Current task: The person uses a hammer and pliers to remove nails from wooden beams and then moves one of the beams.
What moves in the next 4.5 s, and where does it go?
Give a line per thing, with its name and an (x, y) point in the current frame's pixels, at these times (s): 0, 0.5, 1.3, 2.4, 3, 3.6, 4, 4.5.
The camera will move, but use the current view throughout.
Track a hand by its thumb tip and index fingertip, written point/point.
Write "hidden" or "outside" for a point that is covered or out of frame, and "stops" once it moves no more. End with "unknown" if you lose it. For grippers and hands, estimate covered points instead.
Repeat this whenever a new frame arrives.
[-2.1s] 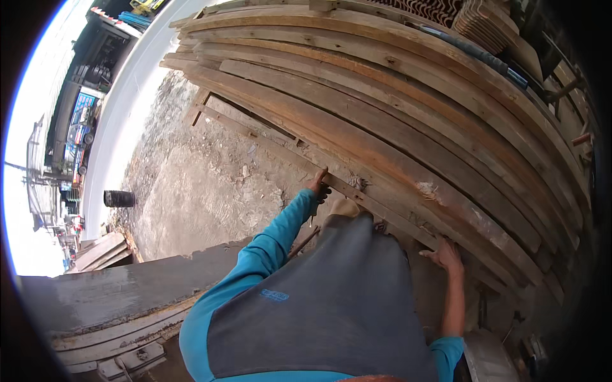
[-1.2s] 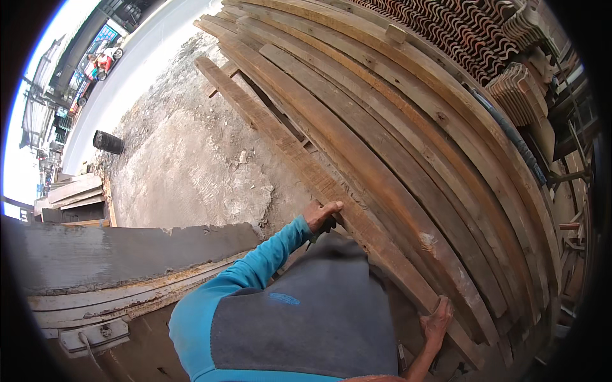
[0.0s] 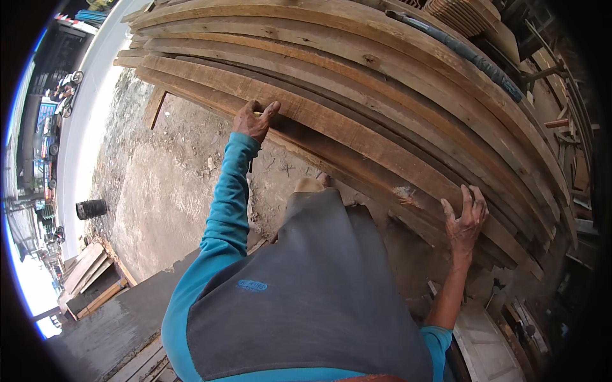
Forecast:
light brown rough-sawn wooden beam: (349, 132) (337, 137) (351, 134) (352, 106) stops
long steel pincer pliers: (462, 290) (462, 290) (462, 290) (462, 290) (462, 290) (462, 290) (462, 290) (454, 276)
small yellow and black tape measure: (256, 115) (249, 109) hidden (356, 202) (312, 198) (360, 211) (405, 228) hidden
left hand: (279, 105)/(263, 114) (267, 95)/(259, 105) (261, 82)/(246, 91) (373, 210)/(367, 195) (326, 204)/(322, 200) (378, 212)/(369, 207) (421, 234)/(411, 225) (440, 306)/(443, 299)
right hand: (448, 203)/(467, 187) (440, 200)/(461, 178) (438, 182)/(454, 177) (377, 227)/(388, 219) (343, 235)/(349, 230) (404, 247)/(410, 239) (487, 272)/(490, 271) (468, 274)/(469, 275)

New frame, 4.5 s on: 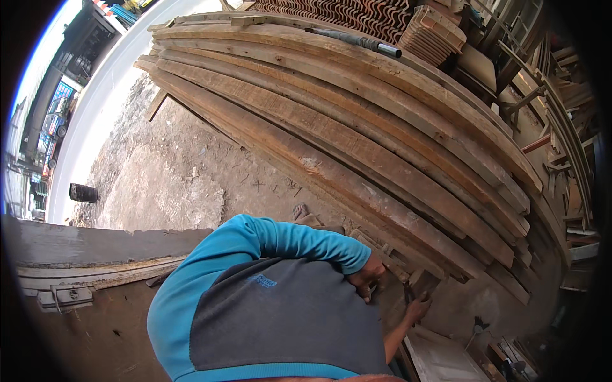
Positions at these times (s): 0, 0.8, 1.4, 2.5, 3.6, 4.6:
long steel pincer pliers: (408, 294) (410, 292) (407, 294) (408, 299) (400, 303) (222, 142)
small yellow and black tape measure: hidden hidden hidden (256, 212) hidden (198, 202)
left hand: (364, 303)/(372, 297) (377, 276)/(366, 273) (372, 296)/(361, 293) (272, 198)/(269, 211) (279, 204)/(279, 210) (202, 196)/(208, 202)
right hand: (426, 293)/(430, 296) (410, 283)/(416, 288) (405, 276)/(412, 278) (402, 314)/(413, 311) (397, 296)/(398, 295) (235, 138)/(234, 122)

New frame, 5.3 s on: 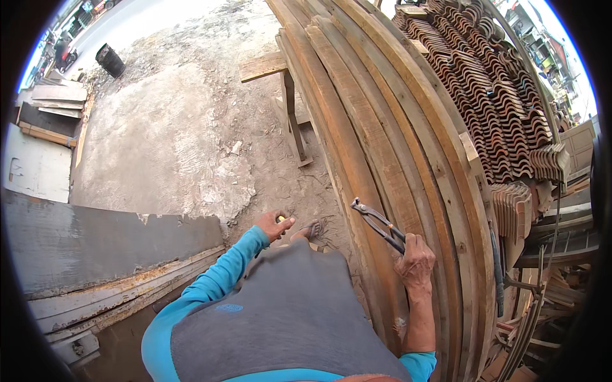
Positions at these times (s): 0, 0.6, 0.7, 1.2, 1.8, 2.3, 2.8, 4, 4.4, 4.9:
reddish wooden beam with white patch: (365, 199) (365, 199) (365, 199) (365, 199) (369, 235) (362, 243) (361, 220) (313, 244) (305, 254) (306, 241)
long steel pincer pliers: (380, 224) (404, 176) (401, 173) (406, 178) stops
small yellow and black tape measure: (281, 220) (301, 174) (304, 167) (315, 133) (323, 125) hidden hidden hidden hidden hidden
left hand: (293, 218)/(286, 223) (313, 175)/(306, 181) (317, 167)/(310, 175) (329, 136)/(322, 143) (327, 139)/(346, 124) (327, 138)/(351, 130) (336, 144)/(352, 135) (274, 160)/(289, 152) (265, 159)/(280, 152) (279, 168)/(289, 163)
right hand: (393, 243)/(409, 240) (407, 200)/(424, 193) (405, 199)/(423, 187) (390, 203)/(407, 197) (365, 247)/(392, 245) (369, 251)/(388, 247) (368, 258)/(395, 249) (314, 262)/(339, 254) (307, 260)/(331, 255) (310, 261)/(325, 265)

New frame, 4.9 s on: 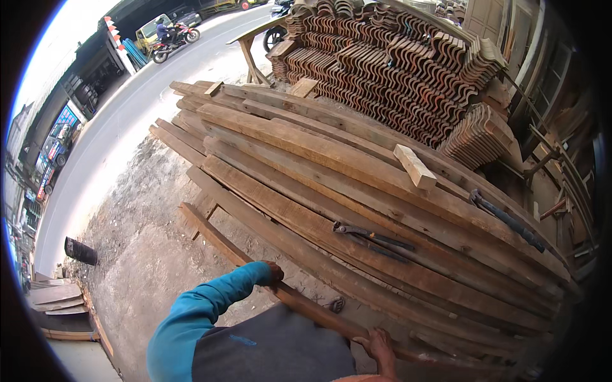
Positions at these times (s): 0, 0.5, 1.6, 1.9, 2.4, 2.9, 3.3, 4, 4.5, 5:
reddish wooden beam with white patch: (339, 323) (329, 310) (334, 311) (337, 312) (331, 312) stops
small yellow and black tape measure: hidden (268, 248) (230, 160) (238, 188) (250, 223) (259, 247) (259, 255) stops
left hand: (273, 290)/(278, 279) (276, 262)/(280, 239) (241, 158)/(246, 134) (221, 30)/(225, 27) (265, 267)/(272, 249) (269, 254)/(264, 243) (267, 256)/(264, 246) stops
right hand: (352, 340)/(367, 332) (353, 334)/(371, 324) (352, 334)/(370, 326) (355, 332)/(373, 323) (354, 333)/(371, 324) (357, 335)/(372, 326) (355, 336)/(372, 326) (359, 336)/(380, 327) (357, 338)/(377, 328) (356, 338)/(374, 328)

